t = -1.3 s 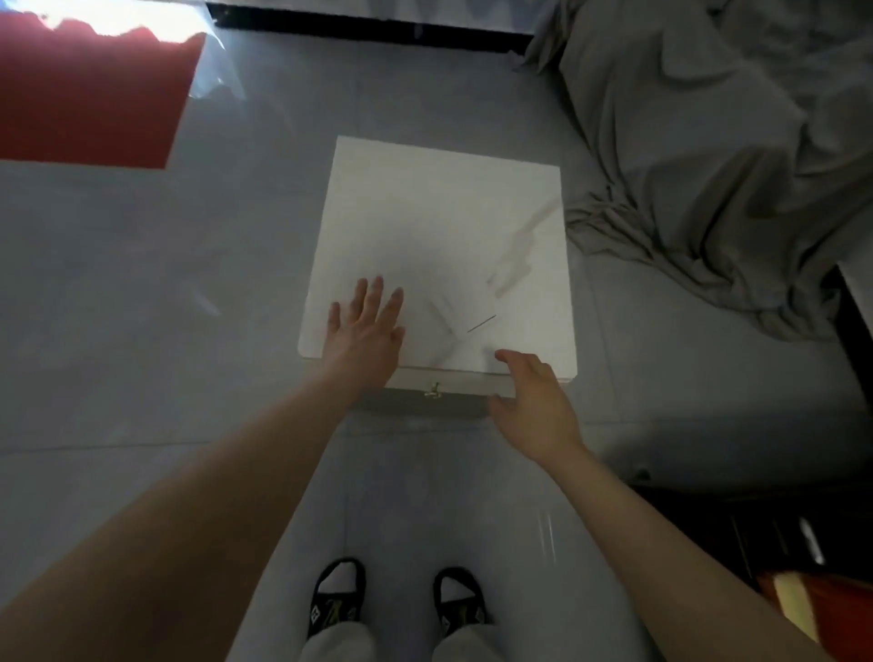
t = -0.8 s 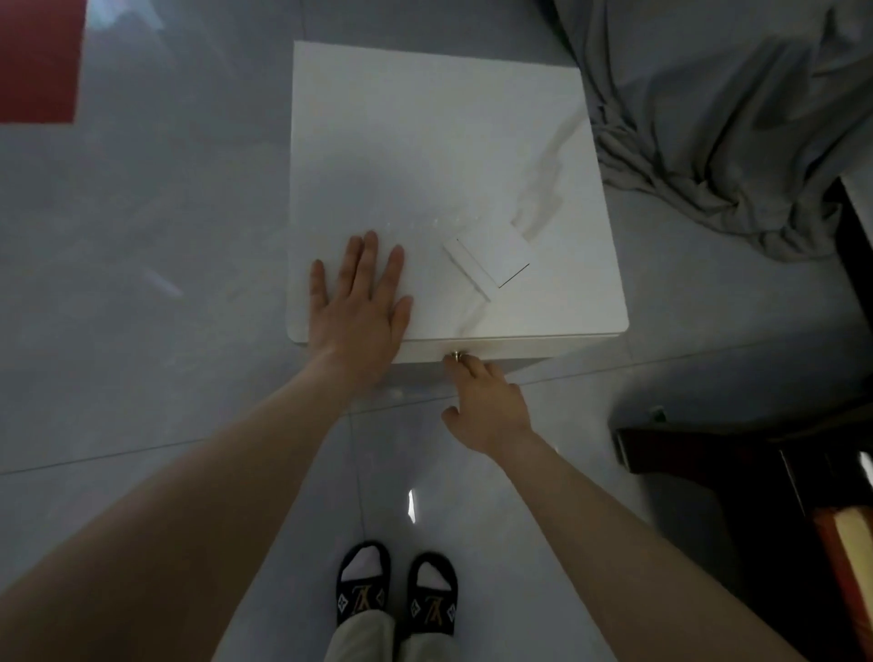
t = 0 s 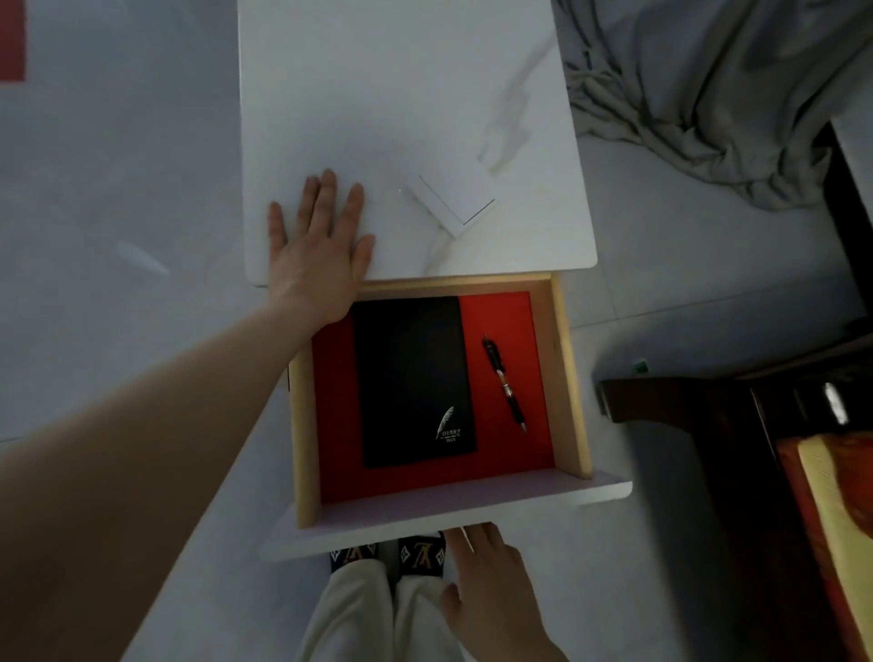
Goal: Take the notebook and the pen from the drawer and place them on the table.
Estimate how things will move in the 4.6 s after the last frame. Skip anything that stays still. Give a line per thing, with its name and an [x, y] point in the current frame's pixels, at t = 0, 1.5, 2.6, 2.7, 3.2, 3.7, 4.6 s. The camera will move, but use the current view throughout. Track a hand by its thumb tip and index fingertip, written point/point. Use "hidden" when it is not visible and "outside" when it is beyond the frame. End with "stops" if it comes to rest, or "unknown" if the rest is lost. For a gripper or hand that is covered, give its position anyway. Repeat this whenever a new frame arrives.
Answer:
black notebook with feather logo: [413, 379] [445, 395] hidden hidden hidden hidden outside
black pen: [505, 384] [501, 383] hidden hidden hidden hidden outside
left hand: [367, 236]/[353, 185] [449, 373]/[422, 367] unknown
right hand: [442, 630]/[435, 542] [500, 387]/[513, 361] unknown

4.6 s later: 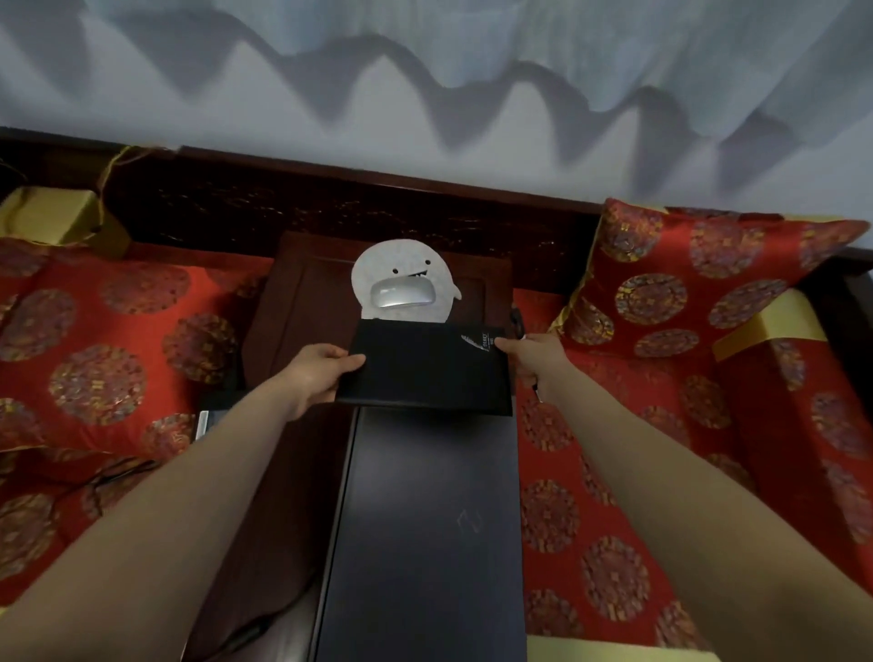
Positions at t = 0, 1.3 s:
black notebook with feather logo: [427, 366] [426, 344]
black pen: [525, 348] [489, 315]
left hand: [367, 356]/[360, 359] [378, 339]/[362, 325]
right hand: [501, 345]/[526, 350] [480, 316]/[494, 322]

